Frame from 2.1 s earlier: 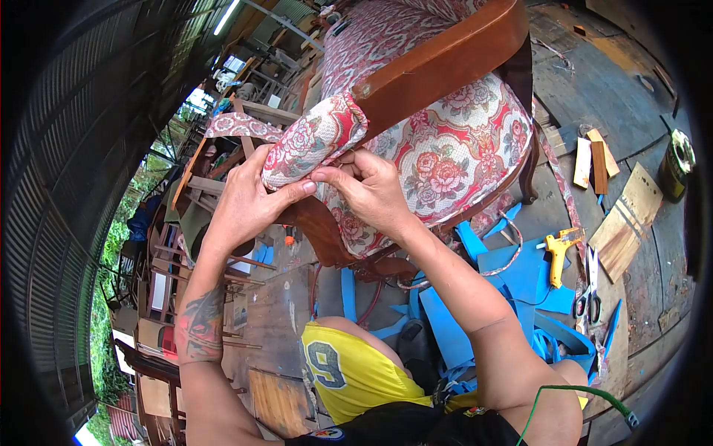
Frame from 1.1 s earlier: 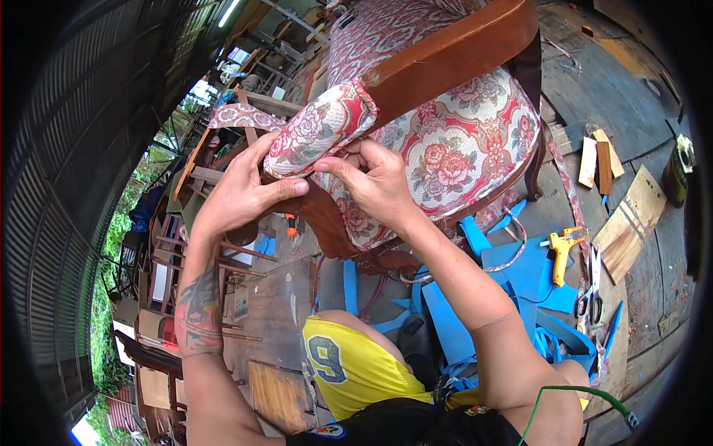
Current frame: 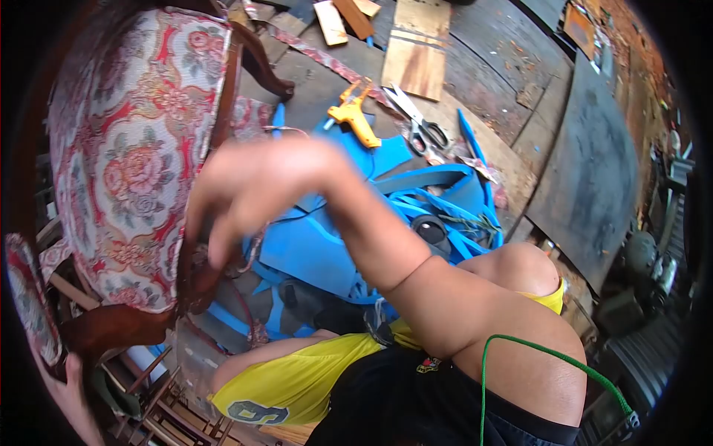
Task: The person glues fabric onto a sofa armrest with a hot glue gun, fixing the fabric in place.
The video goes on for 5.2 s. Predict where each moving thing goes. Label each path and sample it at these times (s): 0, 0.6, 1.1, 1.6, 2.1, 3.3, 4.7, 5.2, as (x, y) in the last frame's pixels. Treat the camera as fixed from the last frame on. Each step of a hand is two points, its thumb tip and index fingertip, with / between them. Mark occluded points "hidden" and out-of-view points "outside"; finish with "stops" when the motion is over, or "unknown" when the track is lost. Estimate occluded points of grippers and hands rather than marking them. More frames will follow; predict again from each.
yellow hot glue gun: (352, 115) (352, 115) (352, 115) (352, 115) (351, 111) (379, 82) hidden hidden
large scissors: (417, 123) (417, 123) (422, 112) (267, 126) (274, 225) (226, 325) hidden hidden
floral piping cord: (254, 248) (254, 248) (254, 248) (254, 248) (287, 192) (251, 264) outside hidden
narrow floral fabric strip: (323, 58) (323, 58) (323, 58) (350, 116) (351, 136) (336, 74) hidden hidden
right hand: (224, 250)/(209, 224) (360, 136)/(379, 131) (422, 121)/(432, 123) (360, 93)/(358, 91) (371, 109)/(372, 107) (366, 83)/(371, 81) unknown

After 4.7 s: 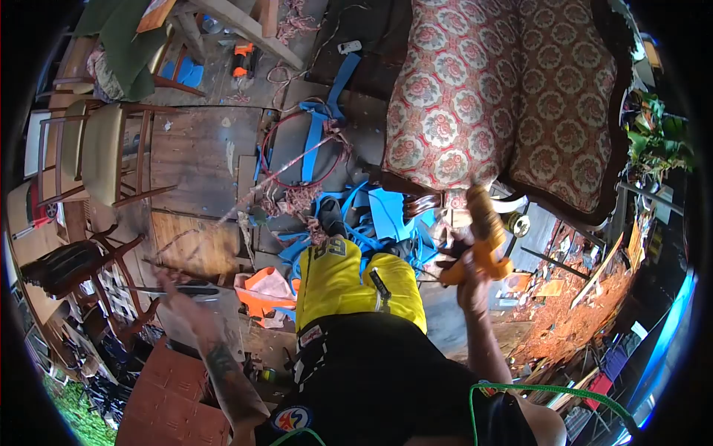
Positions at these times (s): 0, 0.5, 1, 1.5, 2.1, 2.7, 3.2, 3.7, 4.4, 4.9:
yellow hot glue gun: (485, 240) (614, 234) (635, 232) (560, 88) outside outside (347, 97) (358, 111) (391, 65) (416, 37)
large scissors: (189, 291) (75, 347) hidden (101, 197) (233, 177) (206, 158) (295, 116) (311, 67) (281, 47) outside
floral piping cord: (245, 204) (130, 229) (117, 262) (262, 125) (264, 114) (229, 120) (277, 108) (284, 76) (317, 16) outside
left hand: (162, 272)/(172, 271) (49, 352)/(55, 337) unknown
right hand: (465, 253)/(461, 234) (611, 227)/(591, 192) (630, 218)/(616, 187) (523, 126)/(531, 116) (404, 53)/(400, 21) (334, 15)/(338, 12) (344, 124)/(346, 127) (349, 118)/(349, 121) (380, 110)/(383, 118) (411, 109)/(412, 119)

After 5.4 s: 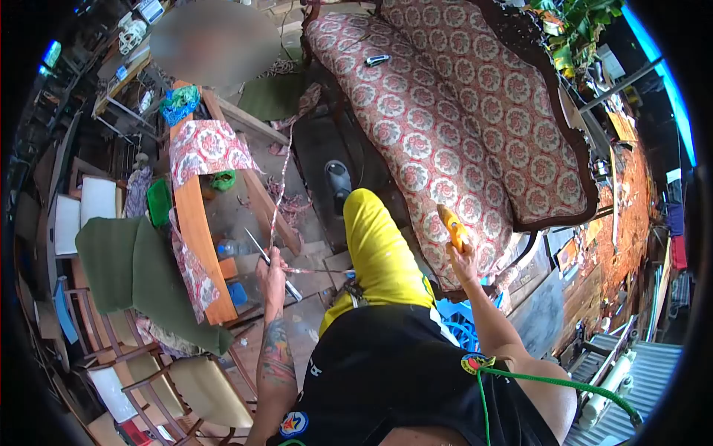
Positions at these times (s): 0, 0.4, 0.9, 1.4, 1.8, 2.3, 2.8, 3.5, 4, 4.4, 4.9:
yellow hot glue gun: (453, 229) (410, 143) (379, 82) (365, 48) (336, 26) (311, 12) outside outside outside outside outside
large scissors: (271, 265) (251, 129) (260, 18) outside (242, 3) (231, 6) outside outside outside outside outside
floral piping cord: (281, 190) (274, 122) (275, 25) outside (251, 7) (240, 12) (253, 1) outside outside outside outside
left hand: (273, 248)/(280, 255) (256, 116)/(264, 125) (259, 8)/(264, 13) outside outside outside/(239, 1) outside outside outside outside outside
right hand: (450, 245)/(452, 244) (407, 157)/(413, 152) (379, 91)/(382, 87) (364, 53)/(368, 50) (331, 30)/(338, 28) (306, 14)/(315, 10) outside outside outside outside outside

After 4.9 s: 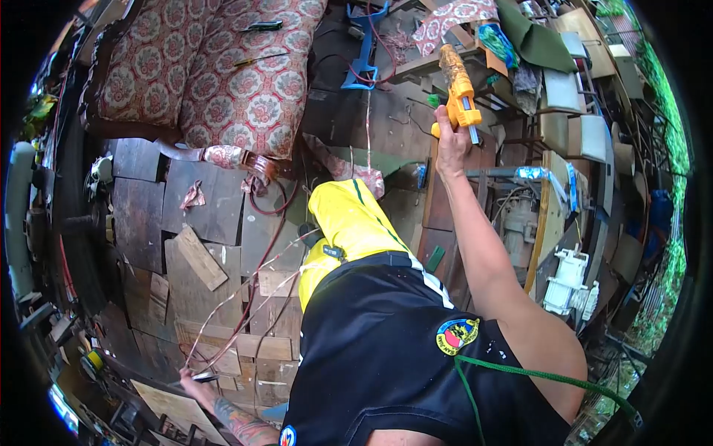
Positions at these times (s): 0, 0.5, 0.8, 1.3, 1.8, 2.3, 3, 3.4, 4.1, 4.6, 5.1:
yellow hot glue gun: (459, 91) (479, 120) (496, 118) (571, 127) (574, 128) (511, 134) (463, 115) (430, 115) (428, 135) (427, 146) (427, 146)
large scissors: (202, 377) (243, 329) (252, 325) (261, 303) (247, 353) (270, 340) (285, 322) (300, 149) (276, 107) stops
floral piping cord: (234, 295) (273, 283) (271, 258) (275, 244) (277, 247) (295, 282) (318, 269) (336, 138) (336, 138) (359, 124) (347, 118)
left hand: (183, 365)/(185, 368) (242, 316)/(245, 321) (252, 311)/(254, 316) (263, 292)/(266, 295) (252, 340)/(253, 346) (272, 325)/(275, 336) (288, 313)/(295, 315) (310, 141)/(296, 148) (332, 102)/(331, 99) (352, 145)/(347, 143) (334, 150)/(330, 152)
right hand: (440, 108)/(445, 104) (463, 135)/(465, 129) (478, 133)/(481, 128) (551, 134)/(550, 123) (559, 134)/(558, 127) (502, 139)/(502, 138) (463, 124)/(463, 122) (425, 121)/(426, 120) (426, 134)/(424, 136) (406, 126)/(411, 125) (377, 86)/(375, 89)

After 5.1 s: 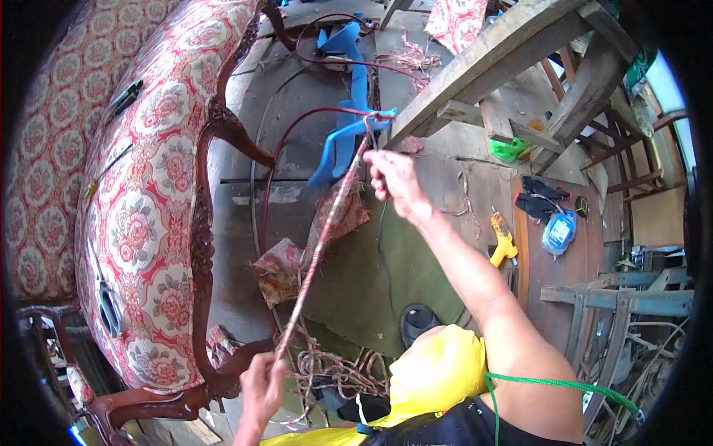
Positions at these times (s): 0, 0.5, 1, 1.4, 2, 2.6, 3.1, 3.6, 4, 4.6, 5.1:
floral piping cord: (317, 256) (292, 288) (342, 273) (309, 312) (309, 312) (309, 312) (337, 367) (316, 370) stops
white power strip with cable: hidden hidden (368, 137) (361, 144) (350, 154) (341, 200) (351, 205) (351, 205) (351, 205) (351, 205) (368, 187)
long blue foam strip: (351, 123) (351, 123) (351, 123) (351, 123) (367, 176) (339, 176) (319, 228) stops
left hand: (280, 361)/(276, 362) (227, 434)/(227, 435) (302, 378)/(298, 378) (328, 173)/(328, 164) (385, 178)/(372, 192) (357, 201)/(325, 202) (321, 370)/(322, 367) (286, 385)/(271, 380) (320, 398)/(323, 393) (312, 430)/(304, 432) outside
right hand: (373, 156)/(369, 165) (481, 280)/(454, 283) (497, 269)/(495, 264) (372, 136)/(367, 131) (349, 145)/(353, 147) (350, 142)/(348, 148) (422, 239)/(426, 236) (302, 313)/(300, 307) (285, 335)/(278, 333) (284, 347)/(276, 344) (291, 412)/(281, 413)

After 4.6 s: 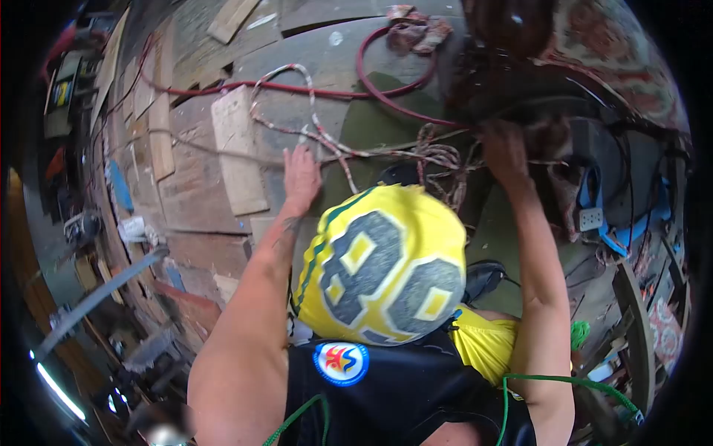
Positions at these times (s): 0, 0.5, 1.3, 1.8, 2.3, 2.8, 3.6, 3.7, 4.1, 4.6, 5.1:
floral piping cord: (435, 162) (435, 162) (435, 162) (427, 157) (439, 176) (353, 120) (439, 117) (450, 118) (471, 169) (440, 190) (440, 190)
white power strip with cable: (590, 219) (585, 221) (506, 158) (468, 153) (472, 151) (473, 144) (496, 153) (497, 155) (386, 138) (269, 142) hidden
left hand: (313, 164)/(305, 154) (134, 242)/(133, 232) (117, 204)/(114, 196) (140, 152)/(148, 155) (241, 47)/(259, 48) (260, 112)/(262, 99) (332, 124)/(354, 129) (281, 131)/(297, 140) (84, 243)/(94, 255) (175, 180)/(162, 169) (420, 144)/(437, 145)
right hand: (480, 140)/(481, 128) (387, 154)/(383, 141) (429, 131)/(430, 125) (383, 204)/(381, 208) (292, 199)/(278, 175) (312, 162)/(314, 161) (357, 52)/(366, 56) (384, 65)/(392, 63) (562, 138)/(557, 146) (642, 195)/(644, 195) (551, 295)/(557, 284)

